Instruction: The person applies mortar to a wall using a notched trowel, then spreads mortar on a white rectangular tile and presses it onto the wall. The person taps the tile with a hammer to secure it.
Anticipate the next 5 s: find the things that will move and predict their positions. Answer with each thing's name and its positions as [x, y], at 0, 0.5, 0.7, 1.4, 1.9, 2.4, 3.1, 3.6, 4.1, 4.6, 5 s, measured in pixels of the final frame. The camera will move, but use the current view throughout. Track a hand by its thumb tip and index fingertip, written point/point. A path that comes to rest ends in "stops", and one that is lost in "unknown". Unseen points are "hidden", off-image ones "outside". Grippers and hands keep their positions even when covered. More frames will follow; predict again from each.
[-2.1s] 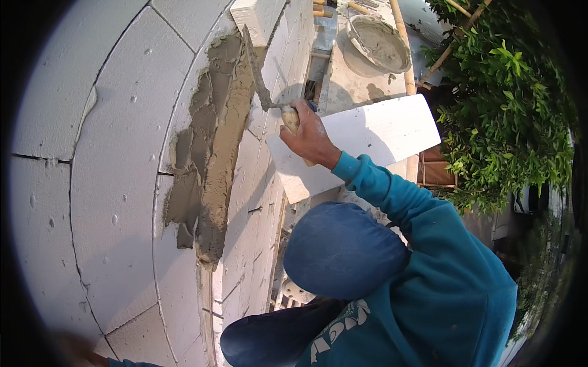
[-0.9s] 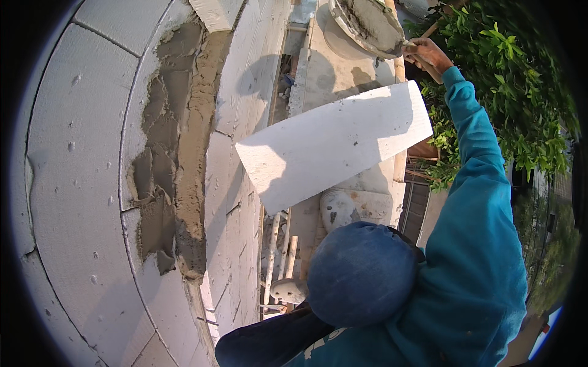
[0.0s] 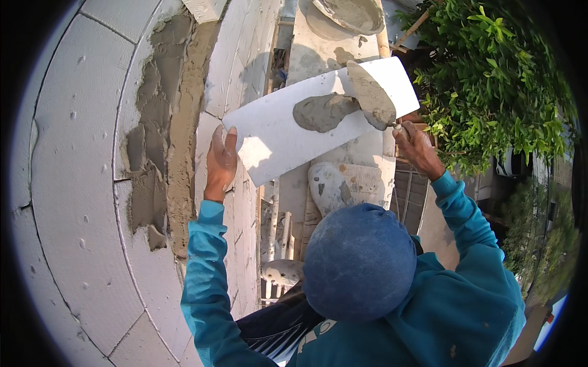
pointed mortar trowel with wooden handle: [377, 103] [384, 112] [391, 109] [297, 153] [389, 115] [360, 17] outside outside outside outside outside
left hand: [231, 129]/[220, 125] [235, 135]/[236, 141] [234, 134]/[237, 138] [222, 143]/[240, 135] [228, 136]/[234, 134] [226, 145]/[239, 145] [229, 148]/[240, 148] [231, 145]/[241, 148] [232, 143]/[241, 148] stops
right hand: [393, 136]/[399, 129] [398, 137]/[400, 127] [396, 134]/[397, 131] [326, 172]/[332, 158] [418, 135]/[419, 123] [377, 22]/[380, 19] [363, 14]/[366, 4] outside outside outside outside

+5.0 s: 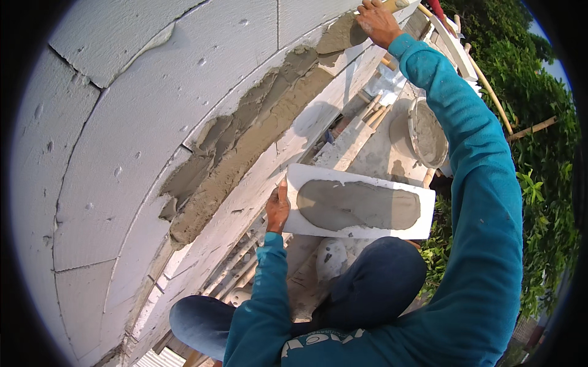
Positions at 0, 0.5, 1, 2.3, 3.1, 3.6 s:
pointed mortar trowel with wooden handle: [351, 29] [472, 89] [430, 144] [441, 156] stops
rectangular notched steel trowel: [430, 89] [430, 89] [430, 89] [425, 92] [380, 112] [346, 138]
left hand: [284, 182]/[283, 187] [280, 181]/[279, 185] [272, 185]/[276, 189] [285, 190]/[280, 193] [305, 176]/[297, 169] [319, 167]/[335, 161]
right hand: [364, 36]/[365, 34] [488, 100]/[488, 97] [435, 133]/[437, 129] [427, 102]/[428, 98] [393, 125]/[385, 109] [348, 147]/[355, 126]

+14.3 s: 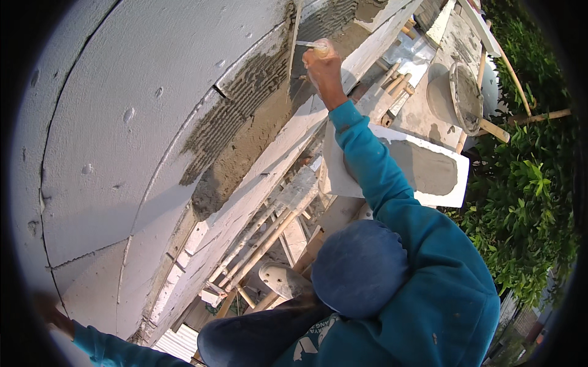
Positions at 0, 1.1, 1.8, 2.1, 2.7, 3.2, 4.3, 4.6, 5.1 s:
rectangular notched steel trowel: [298, 42] [465, 180] [388, 162] [337, 155] [363, 155] [471, 183] [399, 170] [356, 172] [323, 155]
right hand: [307, 52]/[312, 50] [467, 182]/[467, 182] [397, 169]/[406, 164] [350, 166]/[360, 160] [372, 154]/[365, 153] [472, 184]/[468, 183] [410, 176]/[418, 170] [368, 176]/[379, 163] [331, 168]/[348, 147]

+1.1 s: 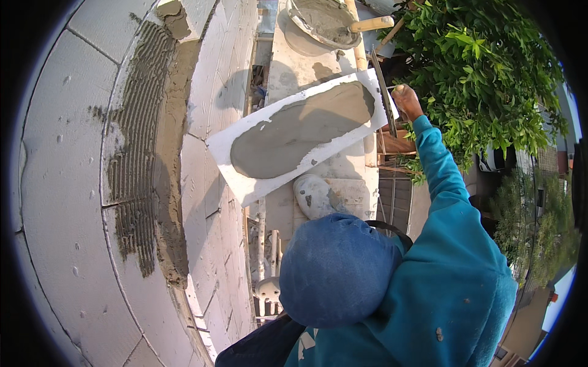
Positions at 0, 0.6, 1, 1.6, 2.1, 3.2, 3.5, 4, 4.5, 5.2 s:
rectangular notched steel trowel: [386, 92] [289, 138] [237, 171] [259, 152] [395, 91] [305, 136] [259, 174] [221, 182] [268, 152] [257, 154]
white rectangular block tile: [301, 131] [301, 131] [301, 131] [301, 131] [299, 136] [304, 136] [303, 133] [296, 138] [293, 135] [294, 142]
right hand: [388, 93]/[390, 92] [301, 138]/[308, 126] [253, 171]/[259, 158] [263, 146]/[260, 148] [396, 90]/[393, 92] [319, 134]/[325, 122] [271, 169]/[275, 149] [236, 188]/[238, 158] [290, 128]/[275, 127] [269, 150]/[266, 158]

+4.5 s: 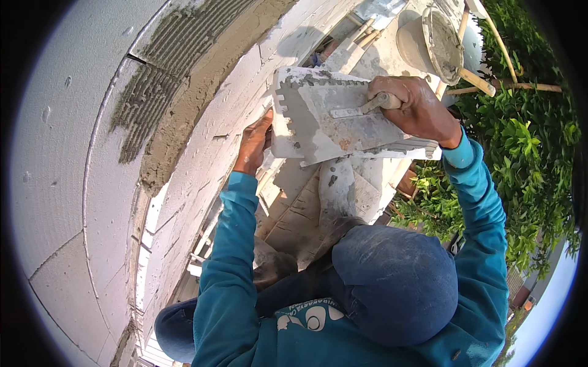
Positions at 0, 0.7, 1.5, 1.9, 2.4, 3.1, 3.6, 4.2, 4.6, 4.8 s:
rectangular notched steel trowel: [345, 114] [318, 108] [342, 105] [408, 135] [436, 162] [426, 136] [439, 149] [415, 157] [405, 142] [390, 157]
left hand: [269, 114]/[275, 116] [273, 113]/[278, 116] [271, 113]/[275, 116] [265, 113]/[271, 116] [256, 112]/[263, 115] [249, 111]/[256, 112] stops
right hand: [380, 108]/[370, 97] [332, 112]/[325, 117] [342, 107]/[335, 110] [417, 131]/[408, 132] [452, 163]/[449, 156] [432, 136]/[431, 142] [442, 152]/[442, 153] [426, 162]/[429, 157] [415, 150]/[419, 148] [395, 172]/[401, 168]

